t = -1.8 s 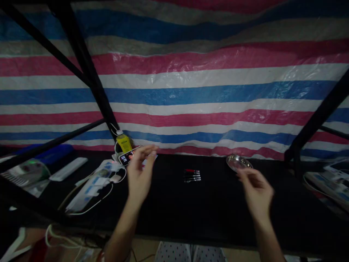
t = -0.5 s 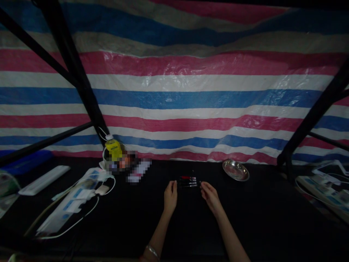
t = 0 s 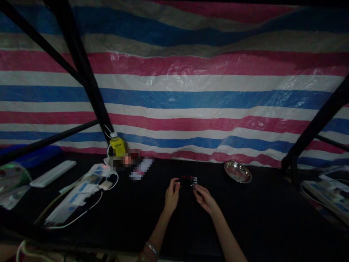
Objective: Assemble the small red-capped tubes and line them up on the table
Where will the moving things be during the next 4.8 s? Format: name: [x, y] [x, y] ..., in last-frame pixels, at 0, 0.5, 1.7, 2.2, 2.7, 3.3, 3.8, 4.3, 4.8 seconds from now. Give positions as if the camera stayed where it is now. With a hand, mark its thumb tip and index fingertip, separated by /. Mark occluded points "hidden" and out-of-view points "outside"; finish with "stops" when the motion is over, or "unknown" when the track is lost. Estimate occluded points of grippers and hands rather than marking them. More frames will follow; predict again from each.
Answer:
black pen with silver band: [185, 186] [189, 190] [188, 189] [190, 189] [190, 190] stops
black pen with silver band: [191, 184] [191, 184] [191, 184] [191, 184] [191, 184] [190, 184] [191, 185] [206, 179] [197, 183]
left hand: [178, 182]/[180, 180] [191, 196]/[184, 179] [186, 191]/[190, 188] [185, 191]/[191, 188] [188, 192]/[192, 190] [188, 193]/[192, 191] [187, 193]/[191, 192] [188, 190]/[188, 183] [188, 191]/[181, 176]
right hand: [196, 186]/[195, 188] [194, 190]/[193, 191] [205, 180]/[203, 177] [203, 181]/[201, 180] [200, 184]/[198, 185] [199, 185]/[197, 184] [197, 187]/[196, 185] [208, 179]/[208, 179] [200, 183]/[199, 183]

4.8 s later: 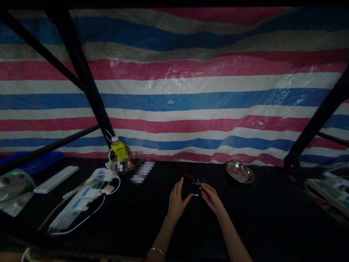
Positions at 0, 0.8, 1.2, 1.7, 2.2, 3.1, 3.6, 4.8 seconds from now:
black pen with silver band: [198, 185] [188, 186] [187, 186] [188, 188] [188, 188] [188, 189] [188, 190] [191, 191]
left hand: [190, 194]/[182, 178] [181, 186]/[182, 185] [183, 187]/[185, 185] [183, 189]/[185, 186] [182, 190]/[186, 187] [192, 199]/[189, 186] [192, 194]/[191, 188] [193, 196]/[192, 190]
right hand: [202, 185]/[201, 185] [203, 184]/[201, 181] [204, 186]/[202, 183] [197, 191]/[196, 189] [196, 194]/[196, 190] [206, 188]/[206, 188] [206, 188]/[206, 187] [201, 192]/[198, 191]

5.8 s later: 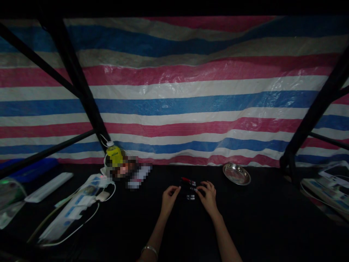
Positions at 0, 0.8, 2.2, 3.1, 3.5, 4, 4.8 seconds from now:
black pen with silver band: [189, 188] [199, 185] [187, 190] [187, 191] stops
left hand: [180, 187]/[180, 190] [182, 188]/[180, 187] [180, 189]/[181, 187] [179, 190]/[181, 189] [180, 189]/[182, 190] [180, 191]/[182, 191] [184, 193]/[183, 190]
right hand: [198, 191]/[197, 189] [202, 186]/[201, 184] [206, 187]/[205, 183] [203, 189]/[201, 187] [203, 190]/[202, 187] stops

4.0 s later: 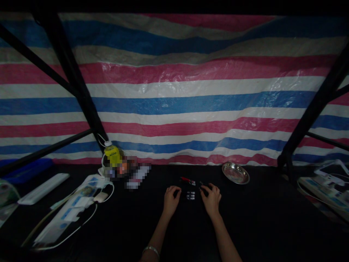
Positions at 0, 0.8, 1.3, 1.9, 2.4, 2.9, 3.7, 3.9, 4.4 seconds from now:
black pen with silver band: [188, 182] [188, 182] [188, 182] [190, 183] [200, 186] [199, 186] [189, 188] [187, 189] [179, 189]

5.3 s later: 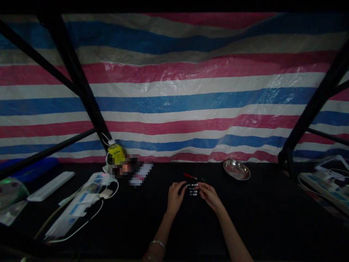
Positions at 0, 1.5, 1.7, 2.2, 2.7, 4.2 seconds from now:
red pen with silver band: [190, 176] [190, 176] [190, 176] [191, 176] [198, 173] [184, 182]
left hand: [186, 187]/[186, 182] [181, 185]/[183, 184] [181, 185]/[184, 184] [181, 184]/[182, 181] stops
right hand: [199, 187]/[199, 185] [204, 185]/[204, 183] [205, 184]/[206, 182] [199, 179]/[198, 178] [206, 176]/[205, 177] [206, 178]/[205, 178]

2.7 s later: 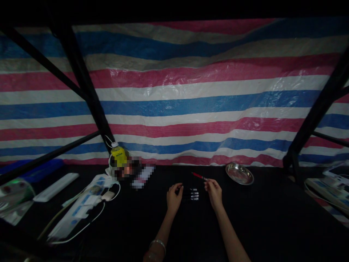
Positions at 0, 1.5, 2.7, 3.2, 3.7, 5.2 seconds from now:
red pen with silver band: [200, 177] [185, 185] [188, 186] [188, 187] [188, 186] [192, 186]
left hand: [182, 186]/[183, 184] [182, 185]/[182, 184] [183, 186]/[185, 185] [183, 187]/[186, 186] [182, 187]/[185, 186] [191, 190]/[189, 184]
right hand: [207, 180]/[207, 180] [207, 182]/[207, 181] [204, 181]/[210, 173] [208, 185]/[203, 180] [209, 189]/[204, 185] [205, 188]/[202, 185]

